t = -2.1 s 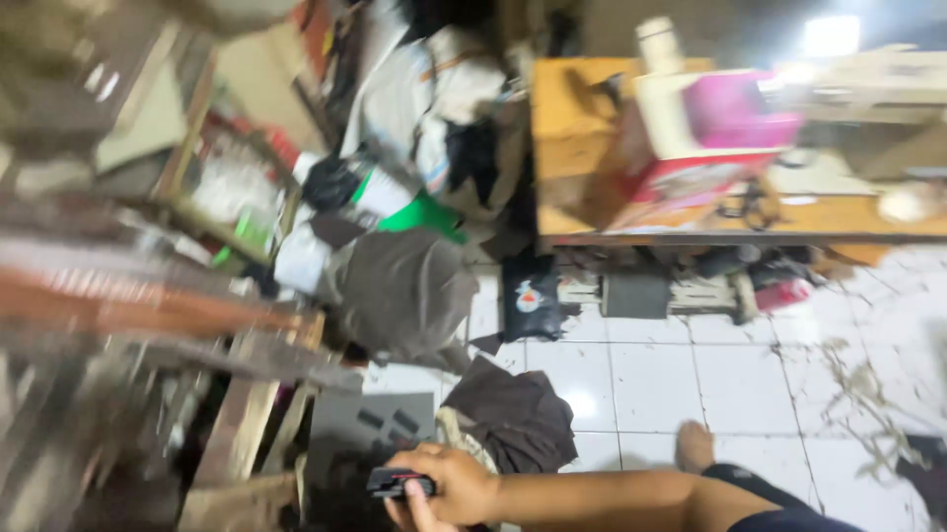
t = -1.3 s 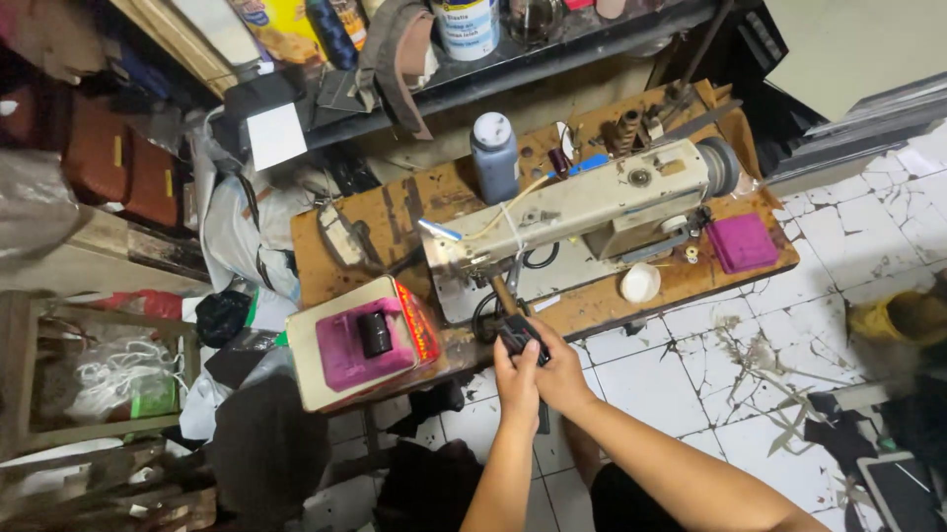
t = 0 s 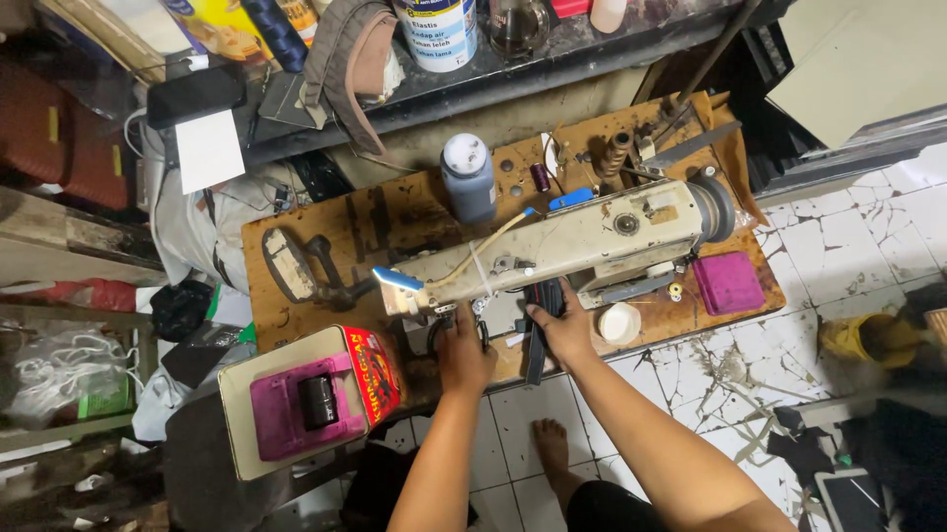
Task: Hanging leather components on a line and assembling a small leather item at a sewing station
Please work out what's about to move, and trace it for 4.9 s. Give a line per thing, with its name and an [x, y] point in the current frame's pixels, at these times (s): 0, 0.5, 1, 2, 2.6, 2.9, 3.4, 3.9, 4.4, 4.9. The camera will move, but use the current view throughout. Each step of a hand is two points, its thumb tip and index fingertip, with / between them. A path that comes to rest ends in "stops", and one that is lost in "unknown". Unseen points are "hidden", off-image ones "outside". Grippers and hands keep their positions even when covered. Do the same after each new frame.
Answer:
bundle of black leather strips: [542, 307] [526, 308] [528, 313] [522, 320] stops
black leather tab with red stripe: hidden hidden [501, 362] outside [331, 514] [337, 513] [338, 501] [296, 464] [300, 414] [310, 408]
left hand: [487, 350]/[459, 306] [492, 327]/[472, 300] [510, 376]/[494, 367] outside/[412, 513] [279, 490]/[331, 489] [304, 492]/[356, 476] [314, 454]/[328, 429] [273, 462]/[281, 430] [290, 424]/[288, 416] [300, 416]/[299, 409]
right hand: [526, 308]/[555, 279] [539, 314]/[566, 291] [545, 345]/[560, 317] outside/[395, 530] outside outside [366, 492]/outside [316, 478]/[305, 467] [315, 411]/[317, 400] [325, 406]/[327, 400]

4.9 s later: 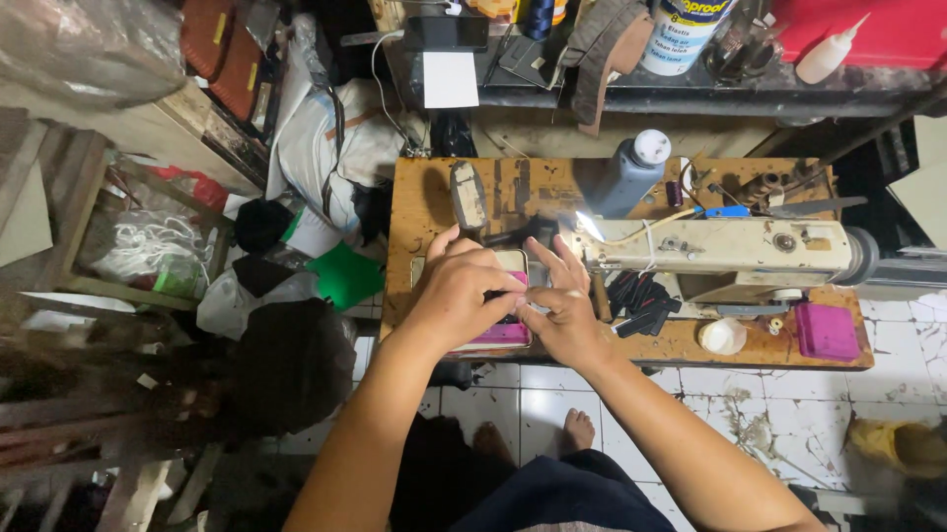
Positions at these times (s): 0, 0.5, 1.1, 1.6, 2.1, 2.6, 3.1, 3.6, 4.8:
left hand: [516, 298]/[517, 292] [514, 295]/[515, 296] [493, 298]/[493, 298] [476, 302]/[475, 299] [486, 304]/[485, 305] [492, 306]/[492, 304] [492, 305]/[489, 304] [492, 306]/[490, 304] [496, 315]/[489, 298]
right hand: [511, 304]/[513, 301] [517, 307]/[515, 299] [514, 308]/[515, 307] [514, 308]/[511, 304] [528, 311]/[527, 306] [533, 311]/[537, 304] [531, 313]/[535, 306] [529, 311]/[530, 303] [515, 310]/[516, 306]

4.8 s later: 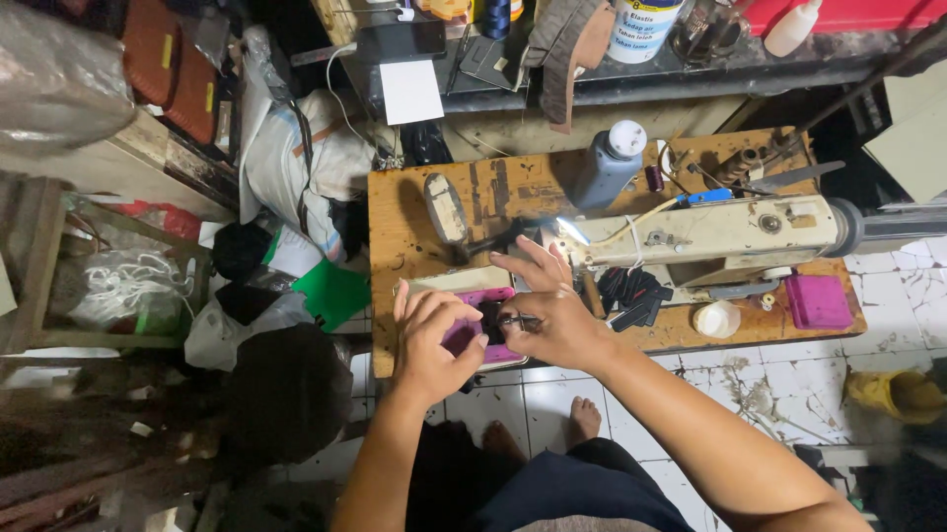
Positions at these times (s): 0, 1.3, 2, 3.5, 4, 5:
black leather tab with red stripe: [499, 319] [493, 307] [491, 312] [507, 319] [508, 318] [555, 321]
left hand: [487, 336]/[478, 320] [495, 313]/[487, 309] [490, 321]/[487, 313] [493, 329]/[490, 321] [500, 327]/[499, 323] [550, 310]/[544, 301]
right hand: [507, 329]/[507, 325] [503, 324]/[503, 315] [503, 321]/[503, 312] [530, 328]/[529, 316] [519, 328]/[520, 316] [591, 359]/[585, 310]

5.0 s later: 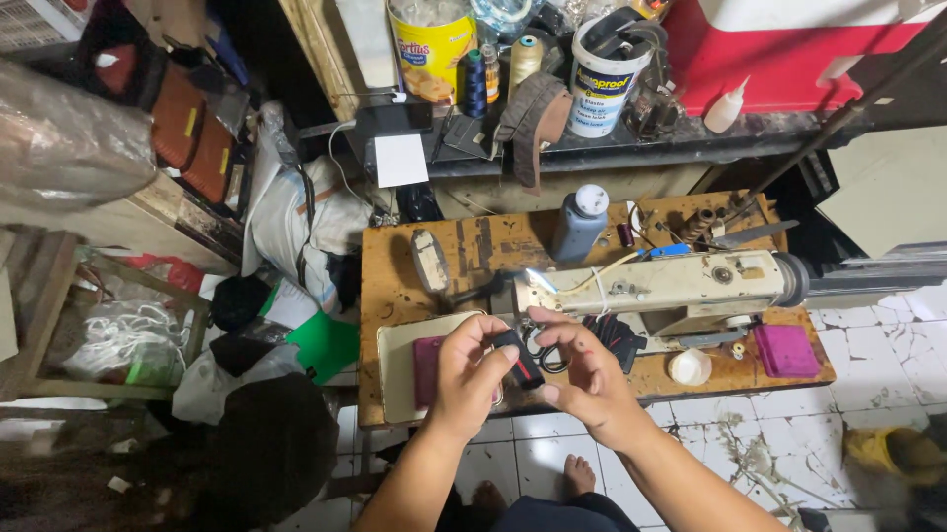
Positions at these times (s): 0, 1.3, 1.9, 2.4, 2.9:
black leather tab with red stripe: [518, 359] [530, 417] [459, 373] [449, 374] [501, 403]
left hand: [512, 348]/[509, 341] [521, 397]/[532, 385] [452, 359]/[449, 360] [441, 360]/[442, 355] [499, 386]/[500, 383]
right hand: [545, 391]/[540, 347] [615, 461]/[584, 336] [497, 439]/[522, 357] [507, 448]/[519, 391] [511, 437]/[508, 412]

